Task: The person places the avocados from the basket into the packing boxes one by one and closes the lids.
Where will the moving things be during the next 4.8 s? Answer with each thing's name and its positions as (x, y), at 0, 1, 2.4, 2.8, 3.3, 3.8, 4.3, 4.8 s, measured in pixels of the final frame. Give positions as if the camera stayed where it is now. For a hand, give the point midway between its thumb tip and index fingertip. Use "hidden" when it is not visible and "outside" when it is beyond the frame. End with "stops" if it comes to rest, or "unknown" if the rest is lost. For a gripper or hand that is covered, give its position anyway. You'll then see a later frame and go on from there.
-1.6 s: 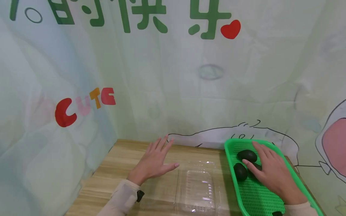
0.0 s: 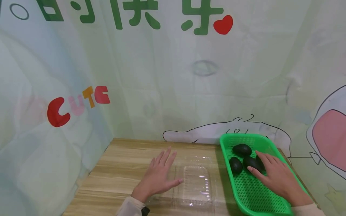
left hand: (173, 164) (178, 174) (180, 179) (181, 180) stops
right hand: (244, 159) (240, 157) (240, 159) (240, 161) (239, 162) (236, 163) (235, 164) (235, 166)

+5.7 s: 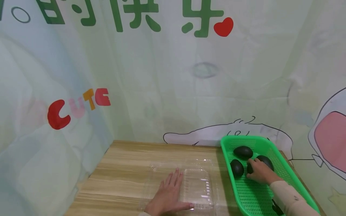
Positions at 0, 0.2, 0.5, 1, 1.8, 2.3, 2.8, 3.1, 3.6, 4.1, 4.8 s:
dark green avocado: (250, 167) (251, 167) (252, 167) (253, 165) (256, 163) (258, 164) (259, 165) (257, 166) (251, 168) (245, 171) (231, 171)
right hand: (239, 168) (239, 167) (240, 166) (241, 165) (244, 163) (245, 162) (245, 161) (245, 160) (238, 162) (233, 163) (218, 166)

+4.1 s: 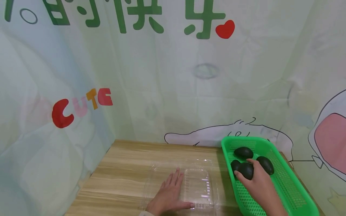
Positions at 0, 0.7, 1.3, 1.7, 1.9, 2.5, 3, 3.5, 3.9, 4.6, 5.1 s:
dark green avocado: (245, 171) (232, 171) (216, 175) (206, 179) (203, 180) (194, 184) (189, 188) (188, 190) (188, 193) (193, 197) (193, 197)
right hand: (233, 163) (219, 166) (204, 170) (195, 175) (192, 176) (184, 180) (179, 184) (178, 184) (179, 183) (185, 178) (199, 166)

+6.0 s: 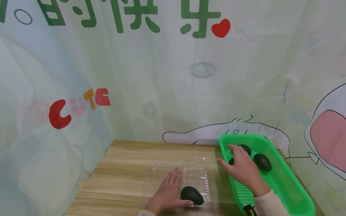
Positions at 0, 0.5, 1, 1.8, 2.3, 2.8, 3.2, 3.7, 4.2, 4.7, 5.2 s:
dark green avocado: (262, 163) (262, 163) (262, 163) (258, 159) (258, 159) (256, 160) (255, 161) (256, 161) (256, 159) (261, 154) (266, 152)
right hand: (216, 151) (228, 151) (241, 149) (252, 157) (253, 160) (250, 161) (248, 160) (246, 160) (247, 159) (252, 153) (258, 152)

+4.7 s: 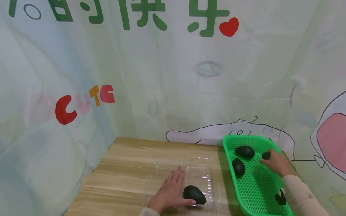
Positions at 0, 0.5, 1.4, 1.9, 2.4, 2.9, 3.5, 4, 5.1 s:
dark green avocado: (267, 156) (272, 154) (277, 161) (275, 168) (267, 176) (255, 180) (239, 181) (218, 185) (202, 187)
right hand: (256, 155) (262, 153) (265, 157) (260, 163) (253, 171) (242, 175) (226, 175) (206, 181) (192, 183)

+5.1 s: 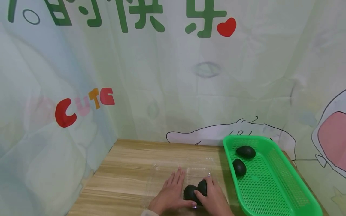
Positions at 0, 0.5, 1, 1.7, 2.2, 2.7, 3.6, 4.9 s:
right hand: (192, 184) (194, 181) (193, 179) (194, 179) (193, 182) (194, 183) (212, 166) (232, 150)

